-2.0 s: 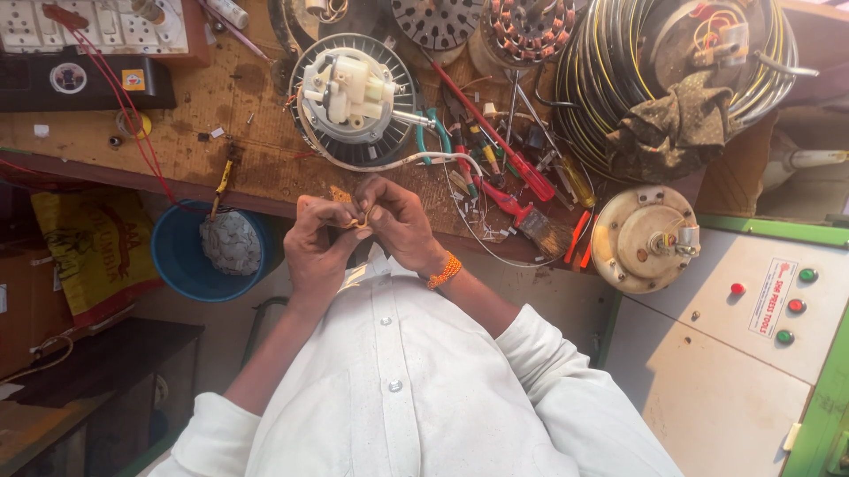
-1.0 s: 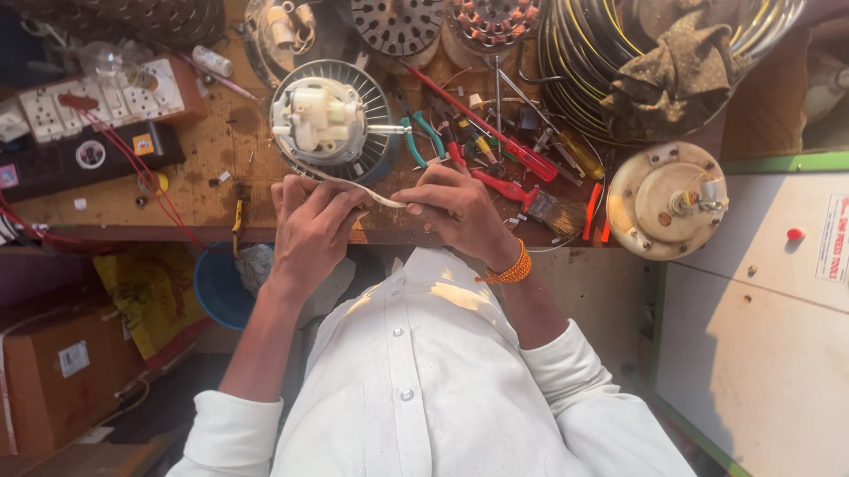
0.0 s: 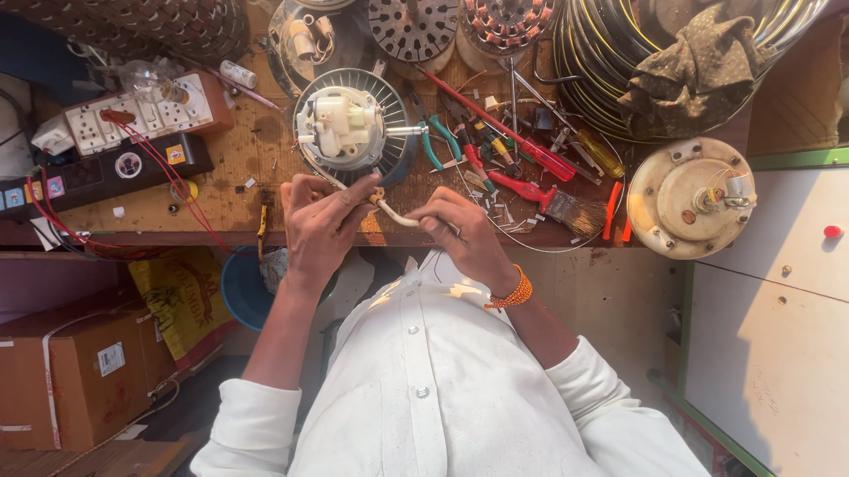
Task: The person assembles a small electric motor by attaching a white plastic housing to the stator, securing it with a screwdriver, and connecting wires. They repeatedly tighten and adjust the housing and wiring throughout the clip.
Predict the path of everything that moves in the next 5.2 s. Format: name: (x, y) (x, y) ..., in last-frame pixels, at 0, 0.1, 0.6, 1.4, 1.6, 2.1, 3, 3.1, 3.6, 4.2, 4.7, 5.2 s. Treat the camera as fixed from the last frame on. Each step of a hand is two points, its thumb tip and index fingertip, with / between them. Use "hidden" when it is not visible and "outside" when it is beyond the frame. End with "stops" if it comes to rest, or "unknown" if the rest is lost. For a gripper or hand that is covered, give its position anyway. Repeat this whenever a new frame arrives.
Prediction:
white sleeved motor cable: (395, 217) (396, 213) (389, 217) (361, 209) (359, 193) (346, 201) (370, 205) (378, 207) (388, 196) (362, 211) (348, 200) (344, 199)
small brown cable clip: (377, 196) (378, 197) (379, 201) (381, 208) (383, 186) (360, 199) (394, 197) (398, 196) (417, 195) (376, 217) (370, 201) (367, 200)
left hand: (376, 207)/(373, 177) (378, 204)/(375, 182) (381, 198)/(369, 205) (313, 199)/(315, 181) (330, 208)/(320, 185) (304, 174)/(310, 167) (378, 224)/(361, 194) (385, 219)/(368, 193) (361, 223)/(333, 194) (341, 204)/(348, 192) stops
right hand: (421, 223)/(412, 217) (427, 215)/(415, 215) (412, 215)/(395, 219) (385, 225)/(385, 202) (381, 195)/(379, 180) (358, 210)/(355, 194) (388, 196)/(384, 201) (390, 199)/(387, 204) (419, 188)/(415, 189) (386, 232)/(381, 210) (362, 215)/(371, 200) (357, 213)/(361, 205)

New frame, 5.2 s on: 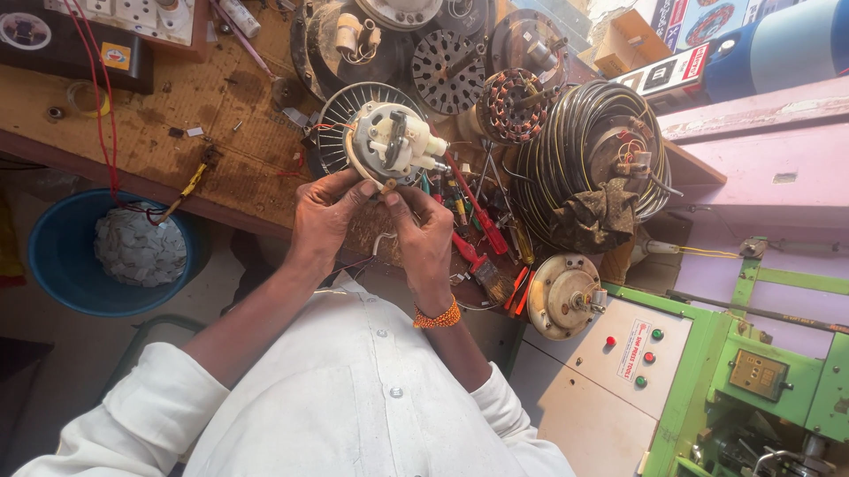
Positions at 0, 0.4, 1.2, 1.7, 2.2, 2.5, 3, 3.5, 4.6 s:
electric motor with white plastic housing: (386, 140) (386, 140) (413, 131) (410, 136) (337, 127) (365, 132) (396, 147) (383, 140) (383, 140)
white sleeved motor cable: (370, 178) (381, 173) (423, 171) (424, 164) (349, 162) (380, 163) (409, 180) (376, 183) (384, 196)
small brown cable clip: (387, 187) (397, 176) (405, 165) (411, 158) (328, 149) (362, 152) (396, 169) (384, 187) (374, 191)
left hand: (372, 187)/(376, 170) (389, 192)/(391, 180) (410, 179)/(429, 110) (400, 173)/(415, 123) (325, 165)/(332, 153) (348, 165)/(358, 137) (377, 185)/(394, 134) (316, 243)/(311, 218) (375, 192)/(378, 189)
right hand: (390, 195)/(384, 189) (399, 192)/(391, 182) (444, 165)/(437, 157) (476, 216)/(468, 217) (538, 234)/(532, 232) (469, 227)/(468, 211) (463, 225)/(470, 202) (464, 225)/(468, 212) (428, 231)/(430, 219)

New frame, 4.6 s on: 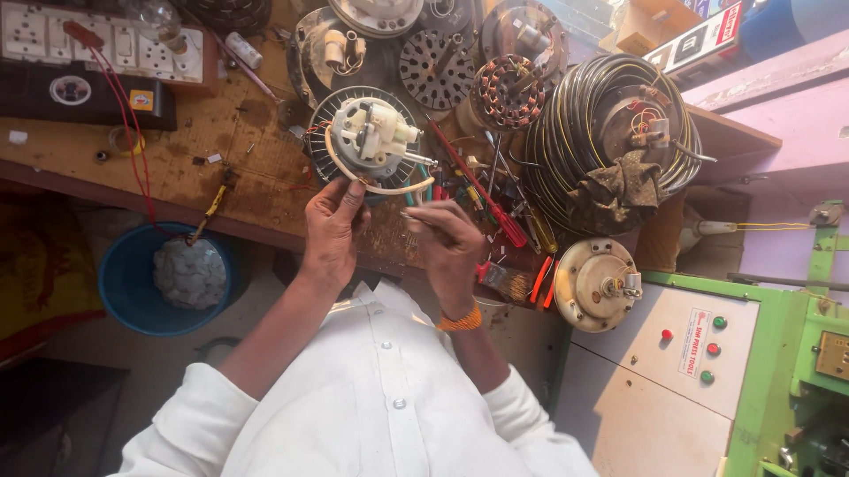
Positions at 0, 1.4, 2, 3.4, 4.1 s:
white sleeved motor cable: (371, 188) (358, 176) (357, 173) (367, 185) (379, 185)
left hand: (361, 184)/(366, 182) (366, 186)/(375, 178) (369, 185)/(370, 178) (358, 180)/(360, 173) (362, 163)/(349, 158)
right hand: (416, 220)/(416, 208) (372, 187)/(385, 164) (375, 181)/(381, 168) (423, 160)/(424, 145) (420, 186)/(419, 171)

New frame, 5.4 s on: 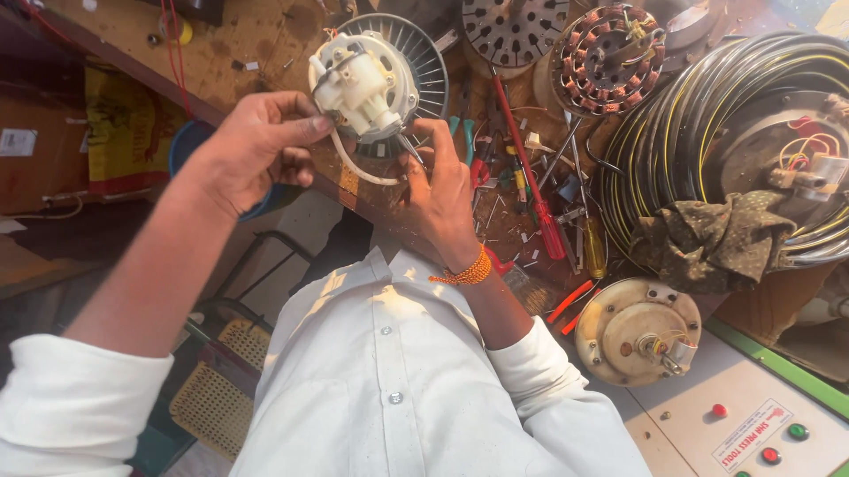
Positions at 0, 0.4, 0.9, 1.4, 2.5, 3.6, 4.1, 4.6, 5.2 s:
electric motor with white plastic housing: (363, 87) (371, 82) (360, 81) (362, 82) (369, 92) (284, 90) (304, 93) (310, 96) (295, 101)
white sleeved motor cable: (346, 160) (362, 153) (355, 146) (351, 150) (377, 134) stops
long red screwdriver: hidden hidden hidden hidden (545, 194) (675, 313) (720, 330) (794, 359) (690, 213)
left hand: (328, 122)/(319, 128) (341, 125)/(334, 126) (327, 117)/(330, 120) (331, 111)/(328, 107) (340, 141)/(320, 94) (314, 128)/(273, 90) (336, 135)/(308, 125) (330, 144)/(318, 128) (327, 156)/(301, 127)
right hand: (413, 158)/(416, 127) (415, 154)/(421, 124) (411, 155)/(414, 124) (406, 155)/(412, 128) (567, 262)/(591, 253) outside unknown

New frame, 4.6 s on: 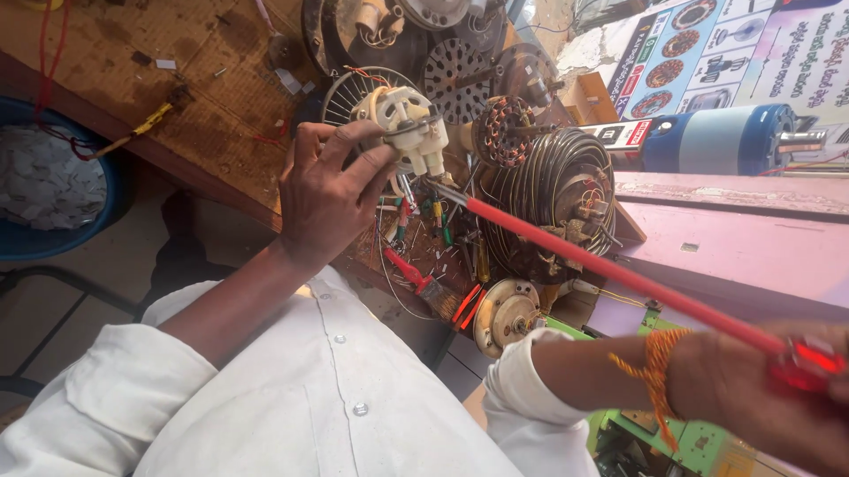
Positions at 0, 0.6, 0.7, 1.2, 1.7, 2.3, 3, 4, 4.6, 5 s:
electric motor with white plastic housing: (402, 130) (396, 132) (401, 132) (394, 137) (395, 134) (396, 136) (400, 125) (393, 104) (395, 107) (394, 111)
long red screwdriver: (663, 294) (648, 235) (652, 239) (635, 174) (664, 152) (652, 183) (661, 180) (658, 159) (657, 188) (659, 211)
left hand: (392, 167)/(390, 154) (395, 178)/(382, 151) (395, 172)/(374, 141) (393, 181)/(363, 108) (399, 187)/(408, 122) (387, 182)/(415, 125) (393, 173)/(412, 114) (389, 149)/(408, 96) (380, 151)/(410, 103) (387, 165)/(407, 109)
right hand: outside outside/(844, 289) outside/(833, 294) outside/(827, 295) outside/(820, 269) outside/(831, 249) outside/(845, 232) outside outside outside

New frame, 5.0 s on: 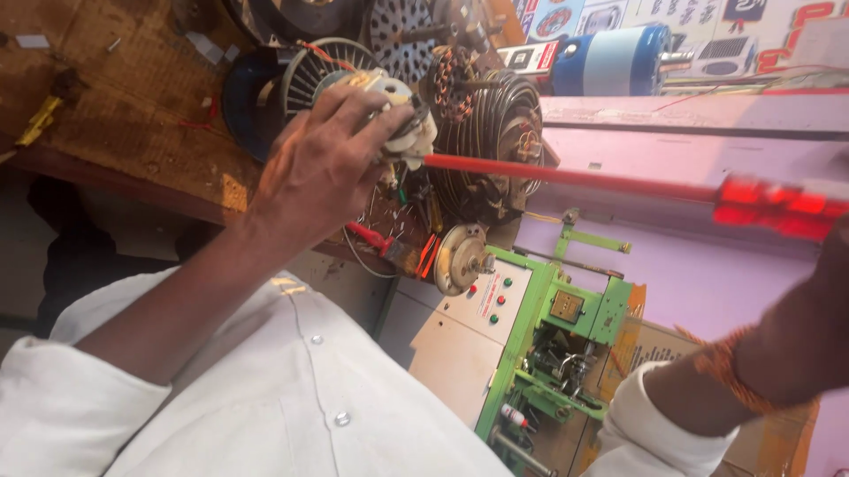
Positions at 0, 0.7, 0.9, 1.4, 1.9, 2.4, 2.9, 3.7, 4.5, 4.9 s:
long red screwdriver: (643, 187) (647, 187) (642, 220) (657, 206) (643, 220) (650, 207) (651, 202) (608, 241) (608, 251) (574, 241)
left hand: (385, 172)/(404, 112) (384, 168)/(401, 102) (385, 167)/(399, 102) (389, 172)/(412, 113) (388, 166)/(401, 105) (383, 174)/(406, 115) (390, 171)/(410, 103) (389, 179)/(410, 116) (388, 165)/(403, 94) (386, 156)/(410, 89)
right hand: (825, 260)/(807, 233) (809, 269)/(810, 246) (809, 273)/(800, 250) outside/(830, 278) (833, 285)/(819, 257) (801, 272)/(820, 230) (765, 232)/(792, 215) (822, 254)/(809, 242) (795, 391)/(757, 357) (706, 344)/(675, 322)

